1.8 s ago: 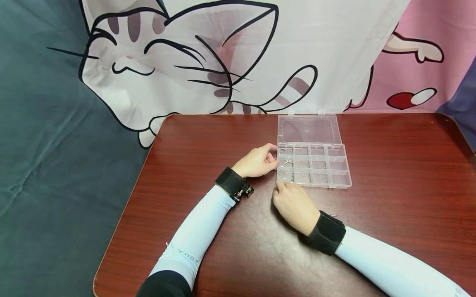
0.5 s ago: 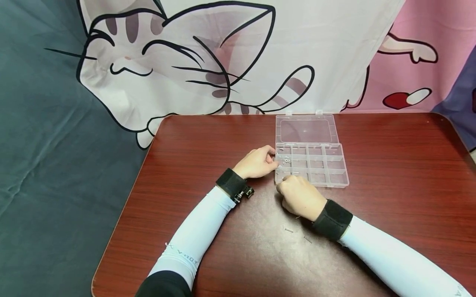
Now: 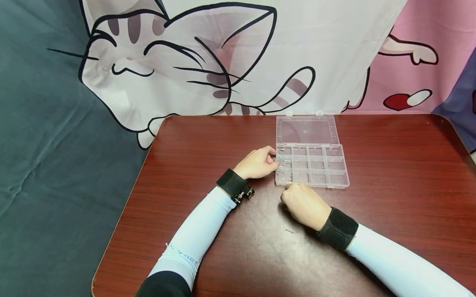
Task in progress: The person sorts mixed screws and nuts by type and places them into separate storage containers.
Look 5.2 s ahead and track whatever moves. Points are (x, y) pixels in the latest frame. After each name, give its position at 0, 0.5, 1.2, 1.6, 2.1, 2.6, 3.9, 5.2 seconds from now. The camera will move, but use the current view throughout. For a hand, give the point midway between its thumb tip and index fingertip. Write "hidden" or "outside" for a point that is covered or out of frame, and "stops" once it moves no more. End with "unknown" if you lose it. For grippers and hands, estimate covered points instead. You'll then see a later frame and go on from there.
short silver screw: (283, 196) (286, 184) (309, 142) hidden hidden hidden hidden hidden
short silver screw: hidden (287, 209) (287, 209) (287, 209) (287, 209) (287, 209) (283, 208) (298, 163)
right hand: (283, 202) (288, 192) (308, 141) (298, 138) (289, 144) (286, 170) (280, 212) (300, 166)

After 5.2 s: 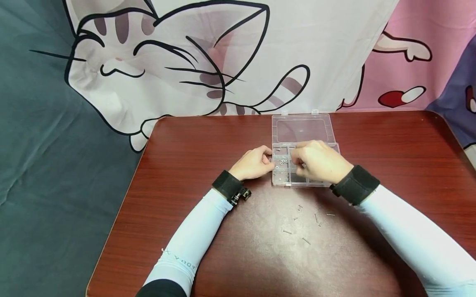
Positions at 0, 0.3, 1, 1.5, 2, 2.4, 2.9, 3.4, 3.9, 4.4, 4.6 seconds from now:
short silver screw: (295, 163) (301, 148) hidden hidden hidden hidden hidden hidden hidden hidden hidden
short silver screw: (299, 209) (299, 209) (299, 209) (299, 209) (299, 209) (298, 208) (296, 207) (293, 207) (288, 205) (289, 187) (293, 171)
right hand: (297, 166) (299, 149) (283, 144) (283, 155) (288, 185) (292, 204) (292, 213) (292, 212) (290, 211) (292, 193) (295, 177)

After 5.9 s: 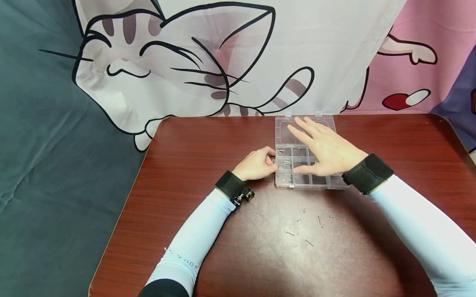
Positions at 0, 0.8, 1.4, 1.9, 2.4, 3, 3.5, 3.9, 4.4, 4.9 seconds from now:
short silver screw: (304, 210) (303, 210) (303, 209) (301, 210) (300, 211) (299, 208) (303, 189) (302, 166) (302, 146) hidden
right hand: (287, 149) (294, 199) (299, 215) (298, 215) (298, 217) (299, 213) (305, 196) (303, 167) (301, 147) (294, 141)

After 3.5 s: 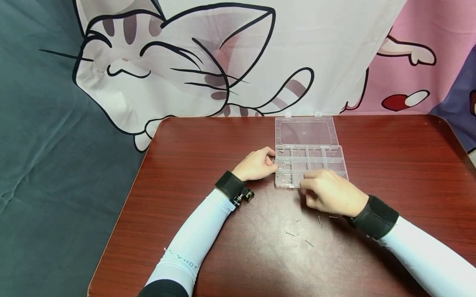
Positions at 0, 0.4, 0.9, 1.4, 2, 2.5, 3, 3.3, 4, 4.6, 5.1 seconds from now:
short silver screw: (303, 190) (302, 167) (302, 147) hidden hidden hidden hidden hidden hidden hidden hidden
short silver screw: (298, 220) (298, 220) (298, 220) (298, 220) (298, 220) (298, 220) (296, 220) (295, 220) (292, 218) (289, 211) (299, 167)
right hand: (305, 197) (303, 168) (301, 147) (294, 141) (287, 159) (289, 192) (293, 226) (292, 224) (293, 223) (291, 215) (299, 168)

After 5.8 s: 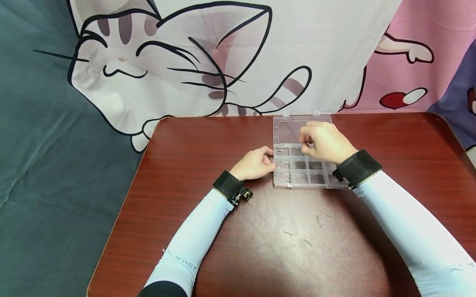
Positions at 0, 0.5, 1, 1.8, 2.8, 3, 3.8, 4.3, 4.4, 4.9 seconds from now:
long silver screw: (288, 233) (288, 233) (288, 233) (286, 231) (286, 216) (289, 207) (304, 159) (303, 159) (295, 163) (295, 163)
right hand: (301, 144) (287, 140) (282, 184) (283, 236) (290, 223) (292, 213) (302, 161) (297, 157) (291, 155) (286, 169)

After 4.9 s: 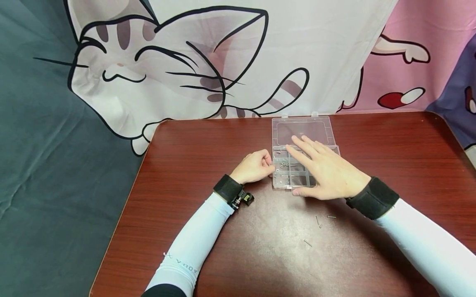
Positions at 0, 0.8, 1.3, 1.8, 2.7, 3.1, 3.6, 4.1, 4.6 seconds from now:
long silver screw: (307, 243) (304, 244) (302, 244) (300, 246) (294, 190) (297, 165) (300, 158) hidden hidden
right hand: (285, 170) (295, 245) (299, 253) (300, 253) (296, 197) (298, 168) (300, 157) (283, 162) (294, 181)

